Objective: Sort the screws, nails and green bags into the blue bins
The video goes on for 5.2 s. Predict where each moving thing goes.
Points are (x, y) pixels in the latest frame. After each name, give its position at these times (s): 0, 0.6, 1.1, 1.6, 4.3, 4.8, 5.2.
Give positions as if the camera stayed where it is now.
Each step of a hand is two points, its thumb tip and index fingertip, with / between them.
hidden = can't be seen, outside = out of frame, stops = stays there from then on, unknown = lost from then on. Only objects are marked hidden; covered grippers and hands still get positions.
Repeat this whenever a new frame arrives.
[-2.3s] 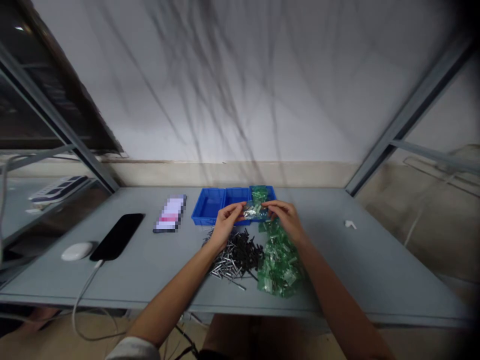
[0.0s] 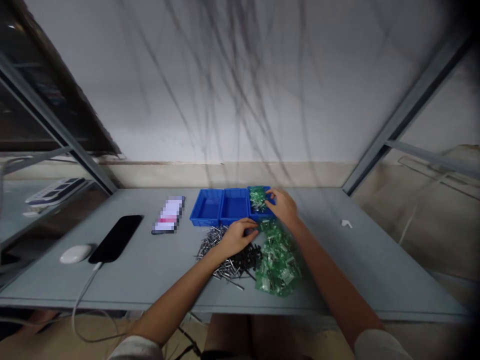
small green bag of hardware: hidden (251, 212) (250, 210) (256, 219) (259, 201) stops
left hand: (258, 232)/(261, 230) (244, 212)/(239, 209) (245, 213)/(237, 204) (254, 217)/(252, 221) unknown
right hand: (268, 200)/(265, 195) (261, 208)/(257, 208) (257, 212)/(257, 212) (256, 209)/(258, 212) (268, 203)/(265, 202) (274, 216)/(272, 216) (274, 223)/(277, 225)

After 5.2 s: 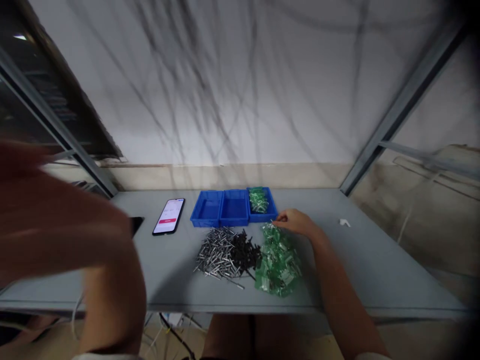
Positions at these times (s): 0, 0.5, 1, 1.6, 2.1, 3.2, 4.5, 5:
small green bag of hardware: (270, 231) (274, 228) (256, 217) (248, 204) (252, 209) (257, 202) stops
right hand: (273, 223)/(277, 226) (276, 220)/(278, 222) (259, 210)/(263, 214) (261, 205)/(257, 204) (264, 202)/(260, 205) (266, 206)/(265, 206) (268, 205)/(265, 203) (269, 204)/(267, 203)

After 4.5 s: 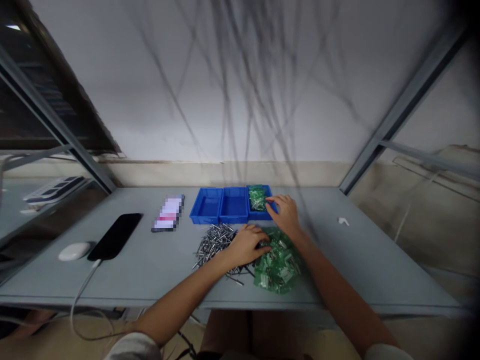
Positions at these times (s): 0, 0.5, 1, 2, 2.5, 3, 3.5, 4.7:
small green bag of hardware: hidden (262, 231) (248, 204) (252, 205) (254, 205) (259, 201) stops
left hand: (272, 250)/(270, 244) (259, 222)/(255, 221) (242, 205)/(236, 204) (242, 203)/(244, 203) (249, 211)/(245, 203) (252, 216)/(251, 207) (262, 232)/(265, 229) (262, 229)/(262, 226)
right hand: (268, 203)/(265, 200) (269, 202)/(267, 201) (257, 209)/(254, 207) (263, 202)/(259, 201) (262, 205)/(261, 202) (268, 201)/(267, 197) (269, 202)/(265, 201) (268, 202)/(266, 202)

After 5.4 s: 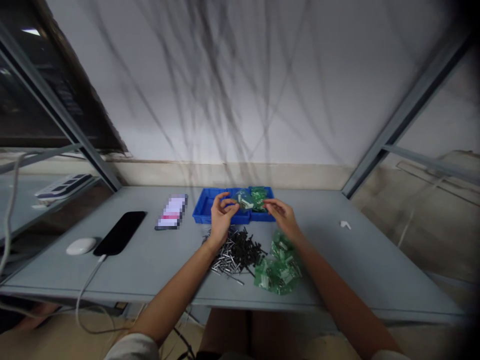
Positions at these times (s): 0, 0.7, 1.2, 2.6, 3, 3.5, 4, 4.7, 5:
small green bag of hardware: (248, 201) (256, 207) (255, 208) (259, 207) (259, 203) stops
left hand: (240, 205)/(229, 194) (248, 208)/(248, 210) (246, 206)/(248, 207) (247, 211)/(249, 210) (246, 216)/(254, 206) (251, 219)/(258, 207) (269, 243)/(273, 238) (276, 260)/(278, 253) (273, 249)/(276, 245)
right hand: (266, 204)/(262, 203) (262, 207)/(262, 209) (266, 204)/(259, 206) (267, 203)/(263, 208) (265, 207)/(268, 198) (270, 201)/(270, 198) (267, 207)/(264, 207) stops

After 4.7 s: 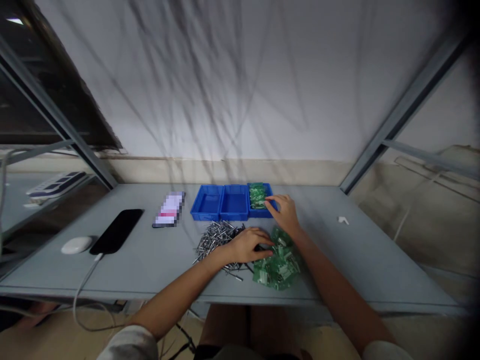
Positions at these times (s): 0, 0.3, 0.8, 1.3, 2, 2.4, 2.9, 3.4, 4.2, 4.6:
small green bag of hardware: hidden (275, 243) (256, 215) (249, 211) (254, 206) (252, 205) (253, 203) (254, 204) (258, 198) (258, 198)
left hand: (274, 256)/(277, 249) (272, 245)/(274, 241) (254, 213)/(250, 210) (244, 205)/(240, 201) (249, 207)/(245, 206) (245, 202)/(246, 208) (249, 209)/(246, 202) (249, 208)/(243, 200) (256, 216)/(255, 213) (260, 226)/(261, 223)
right hand: (265, 201)/(264, 200) (266, 200)/(264, 201) (265, 202)/(263, 202) (257, 210)/(255, 204) (260, 206)/(261, 205) (263, 206)/(258, 204) (259, 207)/(258, 204) (259, 207)/(260, 196) (268, 201)/(265, 199) (267, 203)/(262, 204)

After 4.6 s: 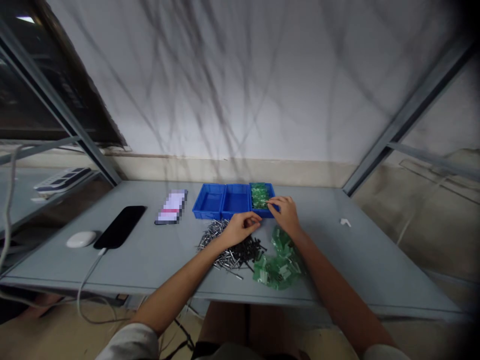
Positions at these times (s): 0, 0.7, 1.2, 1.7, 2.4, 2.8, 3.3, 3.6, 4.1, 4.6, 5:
small green bag of hardware: (263, 270) (263, 265) (264, 236) (253, 204) (255, 207) (256, 204) (261, 199) stops
left hand: (261, 225)/(262, 223) (272, 268)/(266, 258) (265, 225)/(258, 225) (247, 204)/(241, 205) (246, 201)/(247, 204) (250, 209)/(248, 203) (246, 204)/(245, 200) (189, 181)/(183, 177) (186, 200)/(169, 190) stops
right hand: (269, 203)/(264, 204) (269, 200)/(267, 201) (270, 199)/(267, 200) (261, 206)/(259, 206) (265, 204)/(262, 202) (263, 204)/(263, 201) (269, 199)/(270, 197) (273, 198)/(274, 196) (270, 203)/(268, 205) (270, 202)/(268, 203) (273, 211)/(271, 213)

